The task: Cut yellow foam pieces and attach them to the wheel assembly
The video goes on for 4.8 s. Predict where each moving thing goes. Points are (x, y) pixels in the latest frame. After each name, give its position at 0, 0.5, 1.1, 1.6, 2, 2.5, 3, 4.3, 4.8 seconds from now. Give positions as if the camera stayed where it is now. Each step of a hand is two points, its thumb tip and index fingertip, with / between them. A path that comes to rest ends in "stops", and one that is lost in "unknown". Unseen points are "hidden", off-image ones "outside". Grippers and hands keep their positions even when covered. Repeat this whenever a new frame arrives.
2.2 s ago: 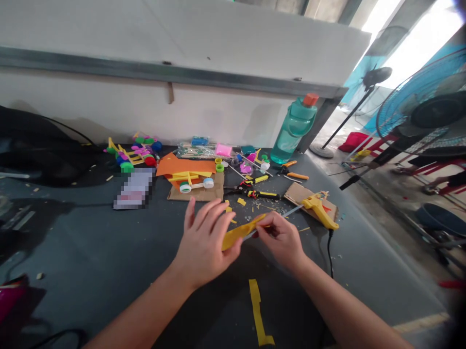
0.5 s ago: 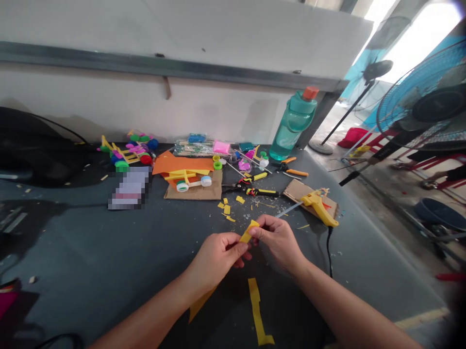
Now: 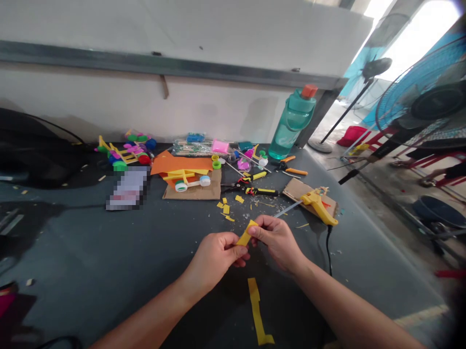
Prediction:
wide folded yellow foam strip: (244, 238) (245, 237) (252, 231) (243, 232) (251, 229) (250, 230) (253, 229) (249, 233) (248, 232)
right hand: (247, 228)/(254, 235) (249, 226)/(256, 235) (241, 237)/(249, 244) (257, 215)/(256, 225) (247, 229)/(254, 239) (259, 215)/(263, 224) (262, 213)/(267, 223) (253, 222)/(257, 231) (254, 222)/(257, 231)

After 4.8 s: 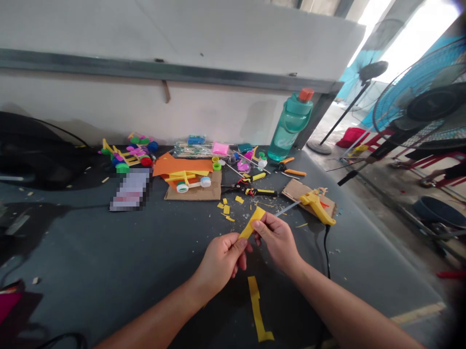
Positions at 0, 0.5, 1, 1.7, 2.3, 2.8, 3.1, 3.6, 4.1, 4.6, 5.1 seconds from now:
right hand: (253, 221)/(257, 230) (250, 226)/(255, 232) (270, 203)/(265, 213) (248, 225)/(257, 234) (249, 224)/(256, 236) (245, 233)/(241, 238) (240, 233)/(246, 246) (265, 205)/(255, 218) (251, 222)/(255, 233) (264, 209)/(265, 217) (243, 229)/(246, 236)

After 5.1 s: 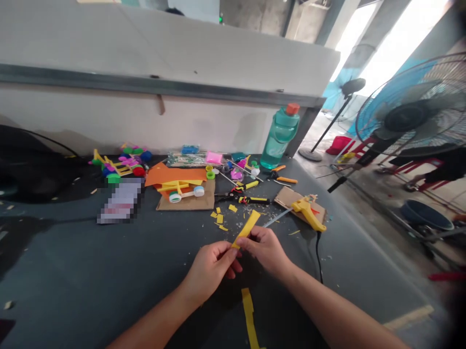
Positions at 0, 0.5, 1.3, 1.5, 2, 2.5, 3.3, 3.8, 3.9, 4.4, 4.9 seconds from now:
wide folded yellow foam strip: (244, 232) (242, 241) (224, 285) (222, 284) (240, 242) (239, 237) (238, 239) (246, 233) (246, 232) (250, 225) (257, 218)
left hand: (239, 247)/(241, 258) (241, 255)/(240, 269) (242, 250)/(241, 265) (241, 246)/(239, 261) (240, 253)/(239, 265) (241, 248)/(238, 262) (241, 249)/(239, 262) (240, 251)/(237, 263) (239, 250)/(237, 261) (236, 248)/(235, 259) (234, 244)/(232, 254)
right hand: (236, 239)/(239, 245) (251, 219)/(258, 230) (243, 226)/(245, 241) (237, 236)/(244, 246) (247, 227)/(255, 238) (235, 243)/(240, 248) (241, 234)/(247, 242) (261, 212)/(264, 221) (264, 210)/(268, 220) (243, 231)/(247, 238) (252, 219)/(255, 226)

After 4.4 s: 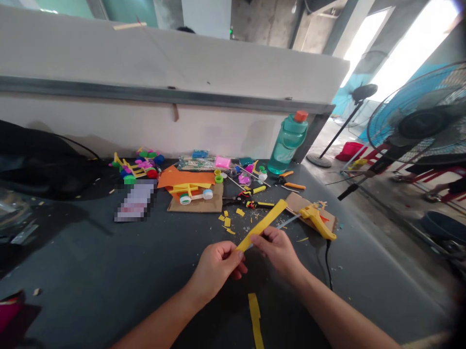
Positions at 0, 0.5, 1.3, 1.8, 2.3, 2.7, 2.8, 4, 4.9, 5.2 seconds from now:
wide folded yellow foam strip: (258, 229) (265, 222) (258, 228) (230, 263) (221, 281) (232, 268) (248, 241) (175, 237) (178, 244) (185, 259)
wheel assembly with bottle-cap wheels: (195, 197) (195, 197) (195, 197) (195, 197) (195, 197) (195, 197) (195, 197) (195, 197) (204, 241) (192, 240)
left hand: (245, 251)/(243, 262) (242, 247)/(241, 257) (232, 247)/(226, 259) (230, 237)/(232, 230) (246, 250)/(242, 269) (249, 251)/(246, 271) (248, 252)/(244, 271) (162, 207)/(167, 214) (166, 209)/(169, 219) (178, 215)/(185, 232)
right hand: (251, 235)/(255, 242) (260, 223)/(263, 230) (263, 222)/(268, 231) (252, 232)/(257, 239) (261, 224)/(266, 235) (250, 236)/(254, 245) (261, 226)/(265, 234) (231, 219)/(229, 212) (213, 255)/(221, 251) (214, 227)/(220, 235)

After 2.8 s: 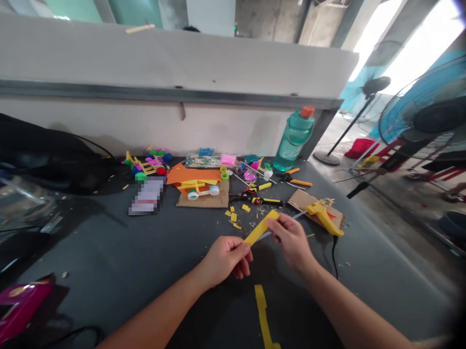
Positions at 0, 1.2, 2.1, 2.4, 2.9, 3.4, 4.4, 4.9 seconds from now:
wide folded yellow foam strip: (255, 234) (186, 228) (188, 235) (197, 246) (215, 273) (210, 259) (223, 257) (240, 271)
wheel assembly with bottle-cap wheels: (202, 193) (202, 193) (212, 233) (202, 229) stops
left hand: (255, 244)/(251, 262) (173, 201)/(178, 207) (177, 202)/(180, 212) (190, 205)/(196, 222) (222, 235)/(227, 249) (226, 241)/(227, 248) (232, 255)/(232, 257) (189, 229)/(187, 236)
right hand: (268, 219)/(272, 227) (239, 212)/(237, 205) (221, 246)/(229, 243) (223, 218)/(228, 226) (221, 239)/(219, 233) (221, 232)/(221, 233) (220, 235)/(224, 235) (220, 247)/(222, 246)

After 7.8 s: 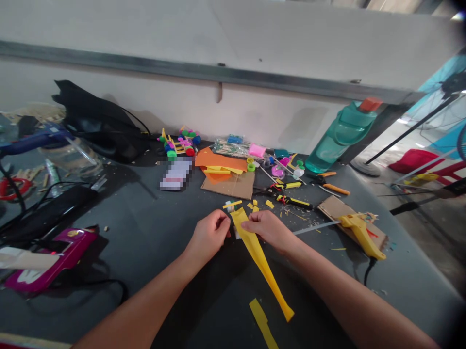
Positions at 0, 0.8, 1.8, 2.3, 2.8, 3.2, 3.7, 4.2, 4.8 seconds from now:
wide folded yellow foam strip: (260, 259) (283, 231) (265, 253) (258, 221) (254, 201) (221, 183) (224, 182) (215, 196) (217, 173)
wheel assembly with bottle-cap wheels: (232, 218) (240, 190) (239, 173) stops
left hand: (230, 220)/(230, 225) (238, 206)/(243, 197) (267, 235)/(270, 228) (255, 229)/(246, 235) (241, 215)/(233, 225) (222, 197)/(216, 215) (226, 199)/(227, 210) (214, 189)/(215, 195) (223, 200)/(220, 213)
right hand: (242, 224)/(252, 232) (272, 196)/(275, 204) (272, 222)/(274, 235) (274, 195)/(275, 205) (279, 172)/(274, 183) (285, 202)/(281, 182) (231, 202)/(237, 205) (238, 213)/(231, 211) (266, 193)/(262, 182)

